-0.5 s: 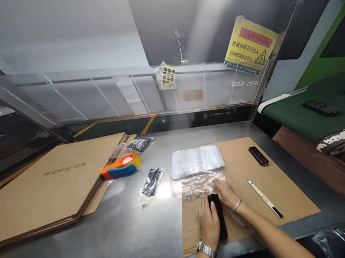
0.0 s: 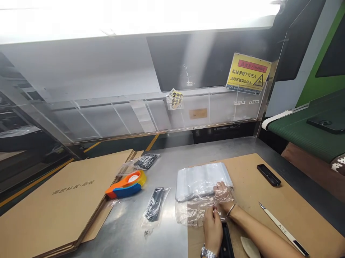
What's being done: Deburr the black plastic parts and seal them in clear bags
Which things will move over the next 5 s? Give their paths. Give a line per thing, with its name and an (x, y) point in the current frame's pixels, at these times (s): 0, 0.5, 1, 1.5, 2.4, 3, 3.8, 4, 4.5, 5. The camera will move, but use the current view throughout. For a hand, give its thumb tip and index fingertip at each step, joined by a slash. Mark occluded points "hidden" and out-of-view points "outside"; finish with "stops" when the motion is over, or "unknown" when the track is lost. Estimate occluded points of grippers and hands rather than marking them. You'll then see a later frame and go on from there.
black plastic housing: (226, 242) (226, 242) (226, 242) (226, 242) (226, 242) (226, 242) (226, 242) (226, 242) (226, 242) outside
small clear plastic bag: hidden (214, 197) (217, 199) (218, 202) (223, 227) (230, 257) outside outside (220, 253) (208, 257)
left hand: (218, 210)/(217, 204) (213, 192)/(214, 191) (209, 190)/(211, 188) (212, 194)/(214, 193) unknown
right hand: (212, 192)/(212, 187) (219, 202)/(215, 200) (226, 208)/(220, 210) (226, 205)/(225, 211) (239, 224)/(235, 228) outside outside outside outside outside

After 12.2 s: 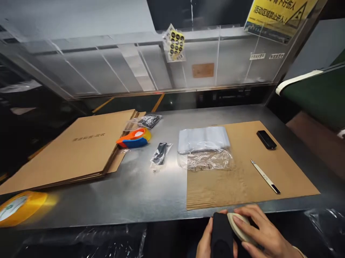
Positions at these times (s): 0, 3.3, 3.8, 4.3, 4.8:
black plastic housing: (222, 237) outside (216, 239) (213, 225) (214, 224)
beige wedge-shaped polishing pad: (241, 227) (230, 210) (240, 224) (223, 254) (224, 256)
left hand: (210, 215)/(227, 211) (220, 227)/(235, 225) (201, 211)/(210, 198) (199, 204)/(205, 193) (204, 204)/(215, 199)
right hand: (248, 239)/(234, 219) (238, 219)/(224, 202) (244, 232)/(232, 210) outside/(215, 249) outside/(216, 250)

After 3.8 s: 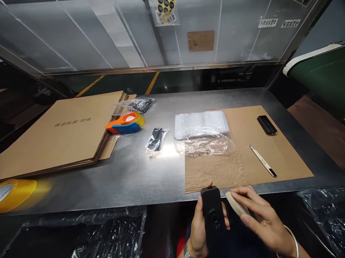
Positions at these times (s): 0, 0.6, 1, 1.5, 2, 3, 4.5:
black plastic housing: (214, 220) (211, 207) (212, 207) (212, 205) (216, 213) (218, 217) (208, 203)
beige wedge-shaped polishing pad: (237, 206) (220, 233) (221, 235) (219, 217) (222, 194) (237, 168) (238, 167)
left hand: (200, 195)/(208, 183) (198, 189)/(204, 178) (202, 188)/(214, 183) (201, 193)/(207, 183) (205, 198)/(211, 187) (230, 230)/(217, 201) (200, 189)/(218, 191)
right hand: (243, 214)/(232, 195) (227, 243)/(214, 231) (229, 243)/(215, 233) (227, 227)/(212, 213) (226, 213)/(213, 195) (237, 172)/(232, 163) (256, 157)/(257, 158)

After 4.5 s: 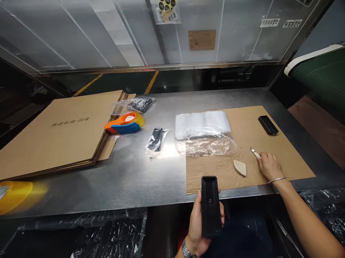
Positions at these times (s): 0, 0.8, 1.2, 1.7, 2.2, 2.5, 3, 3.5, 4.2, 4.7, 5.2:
black plastic housing: (211, 206) (209, 206) (222, 229) (222, 231) (209, 214) (192, 198) (188, 200) (186, 202) (178, 205) (176, 210) (180, 201)
cream-handled utility knife: (263, 161) (244, 202) (247, 203) (241, 205) (242, 199) (221, 231) (215, 237) (215, 236) (215, 236) (213, 239) (219, 211)
left hand: (202, 191)/(221, 192) (199, 190)/(219, 190) (212, 210)/(240, 229) (211, 212)/(239, 231) (198, 196)/(220, 198) (179, 192)/(196, 180) (173, 199)/(191, 182) (172, 207)/(189, 186) (162, 218)/(178, 189) (161, 224)/(176, 192) (164, 205)/(180, 187)
right hand: (258, 158)/(258, 159) (241, 192)/(235, 196) (231, 210)/(226, 201) (231, 212)/(234, 214) (238, 189)/(231, 191) (218, 228)/(222, 245) (213, 232)/(220, 257) (214, 234)/(220, 256) (220, 237)/(212, 231) (220, 237)/(211, 228) (226, 213)/(218, 207)

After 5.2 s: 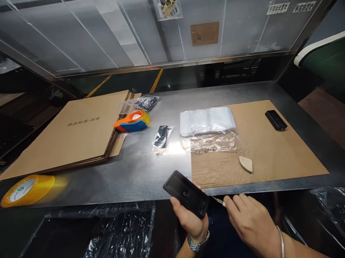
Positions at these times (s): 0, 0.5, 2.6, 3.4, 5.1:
black plastic housing: (187, 194) (190, 196) hidden (223, 205) (226, 218)
cream-handled utility knife: (225, 204) (227, 213) (225, 196) (226, 229) (243, 194)
left hand: (171, 198)/(186, 181) (175, 194)/(193, 178) unknown
right hand: (232, 207)/(224, 201) (227, 215)/(221, 202) (215, 201)/(216, 207) (217, 243)/(214, 226) (230, 193)/(235, 203)

